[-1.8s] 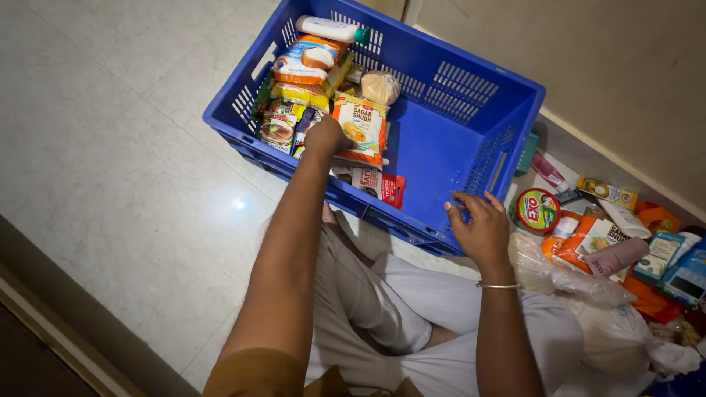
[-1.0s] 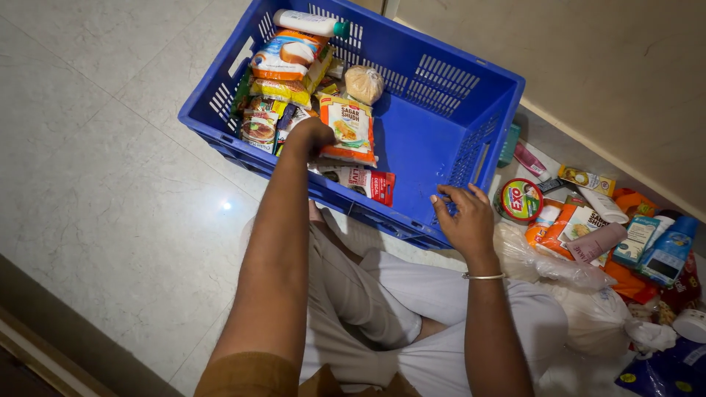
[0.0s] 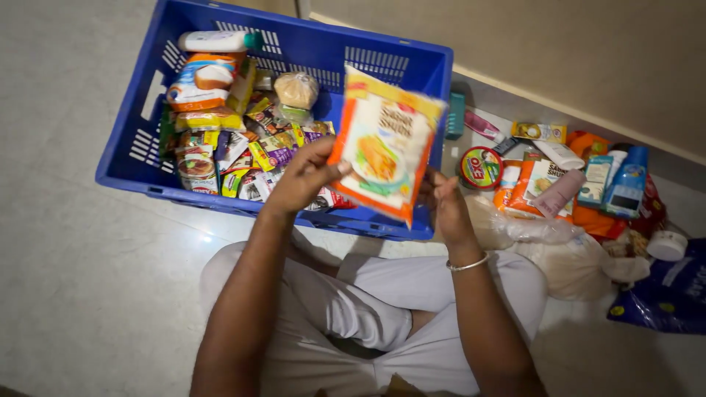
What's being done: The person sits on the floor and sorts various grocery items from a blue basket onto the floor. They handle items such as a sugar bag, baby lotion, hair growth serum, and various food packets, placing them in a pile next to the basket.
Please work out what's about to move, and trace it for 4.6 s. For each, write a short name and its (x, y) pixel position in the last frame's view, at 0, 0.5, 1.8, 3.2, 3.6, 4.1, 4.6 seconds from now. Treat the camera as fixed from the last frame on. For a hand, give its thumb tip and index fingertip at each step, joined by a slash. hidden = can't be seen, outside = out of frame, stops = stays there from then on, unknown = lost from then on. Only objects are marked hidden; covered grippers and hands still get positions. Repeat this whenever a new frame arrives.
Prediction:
orange and white Sagar Shudh packet: (384, 146) (406, 176) (491, 169) (476, 181) stops
purple and yellow spice sachet: (275, 150) (275, 150) (275, 150) (275, 150) (275, 150) (275, 150) (288, 155)
left hand: (348, 169)/(357, 156) (390, 181)/(387, 162) (334, 130)/(342, 133) (268, 145)/(253, 137) (282, 175)/(280, 158) (285, 189)/(283, 173) (293, 165)/(281, 162)
right hand: (442, 183)/(413, 166) (417, 190)/(414, 167) (517, 164)/(515, 159) (375, 212)/(378, 197) stops

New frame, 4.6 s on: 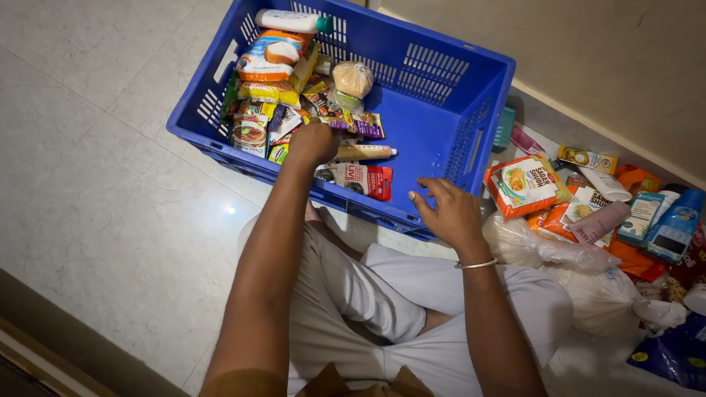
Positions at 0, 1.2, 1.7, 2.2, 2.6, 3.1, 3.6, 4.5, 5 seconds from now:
purple and yellow spice sachet: (340, 126) (423, 156) (419, 161) (422, 157) (438, 154) (429, 156) (533, 152) (557, 203) (557, 203)
left hand: (338, 140)/(327, 135) (437, 182)/(447, 170) unknown
right hand: (411, 194)/(420, 181) (432, 185)/(435, 171) (436, 181)/(446, 160) (435, 176)/(447, 154) (452, 175)/(459, 157) (442, 174)/(442, 168) (538, 169)/(546, 161) (445, 181)/(449, 174) (428, 187)/(435, 176)

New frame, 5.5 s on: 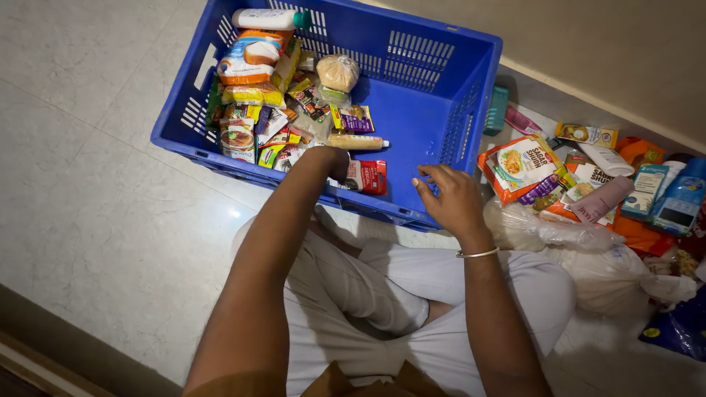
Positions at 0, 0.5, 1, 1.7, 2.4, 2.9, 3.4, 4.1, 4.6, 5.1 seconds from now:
red and white IFB Descal packet: (363, 176) (361, 167) (369, 153) (379, 148) (380, 152) (379, 154) (388, 151) (410, 176) (414, 154) (407, 143)
left hand: (341, 182)/(344, 172) (344, 179)/(341, 168) (373, 149)/(373, 144) (361, 173)/(362, 155) (366, 184)/(358, 161) (368, 181)/(356, 164) (387, 150)/(374, 151) (404, 183)/(412, 167) (373, 214)/(359, 206) (391, 158)/(381, 141)
right hand: (415, 180)/(421, 170) (415, 179)/(420, 169) (408, 184)/(418, 157) (410, 183)/(416, 166) (410, 183)/(416, 166) (409, 184)/(417, 167) (408, 183)/(415, 167) (414, 184)/(419, 161) (418, 163)/(428, 153) (439, 138)/(435, 127)

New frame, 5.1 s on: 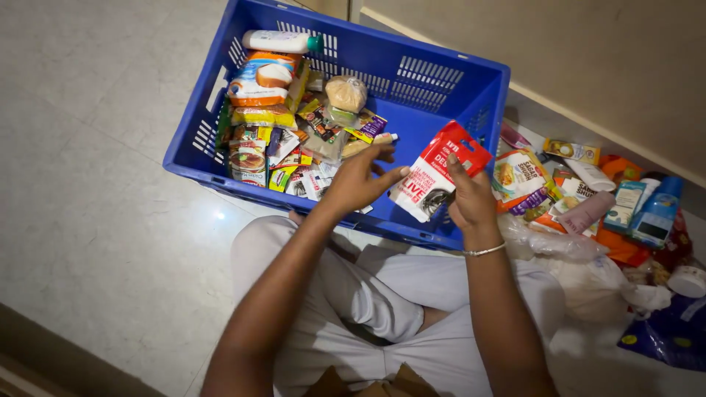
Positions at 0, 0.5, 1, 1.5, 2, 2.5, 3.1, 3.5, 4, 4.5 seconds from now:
red and white IFB Descal packet: (439, 171) (416, 144) (419, 148) (418, 149) (417, 150) (416, 152) (415, 152) (414, 152) (416, 160) (421, 171)
left hand: (409, 177)/(397, 158) (406, 164)/(409, 163) (405, 166)/(408, 164) (401, 163)/(407, 167) (400, 162)/(406, 164) (400, 162)/(403, 168) (394, 155)/(402, 168) (395, 157)/(399, 169) (404, 167)/(403, 172) (409, 175)/(411, 177)
right hand: (455, 158)/(448, 146) (432, 170)/(429, 163) (428, 175)/(427, 165) (430, 172)/(428, 163) (430, 174)/(428, 165) (430, 174)/(427, 166) (432, 171)/(428, 165) (433, 170)/(429, 163) (428, 171)/(425, 170) (425, 179)/(430, 175)

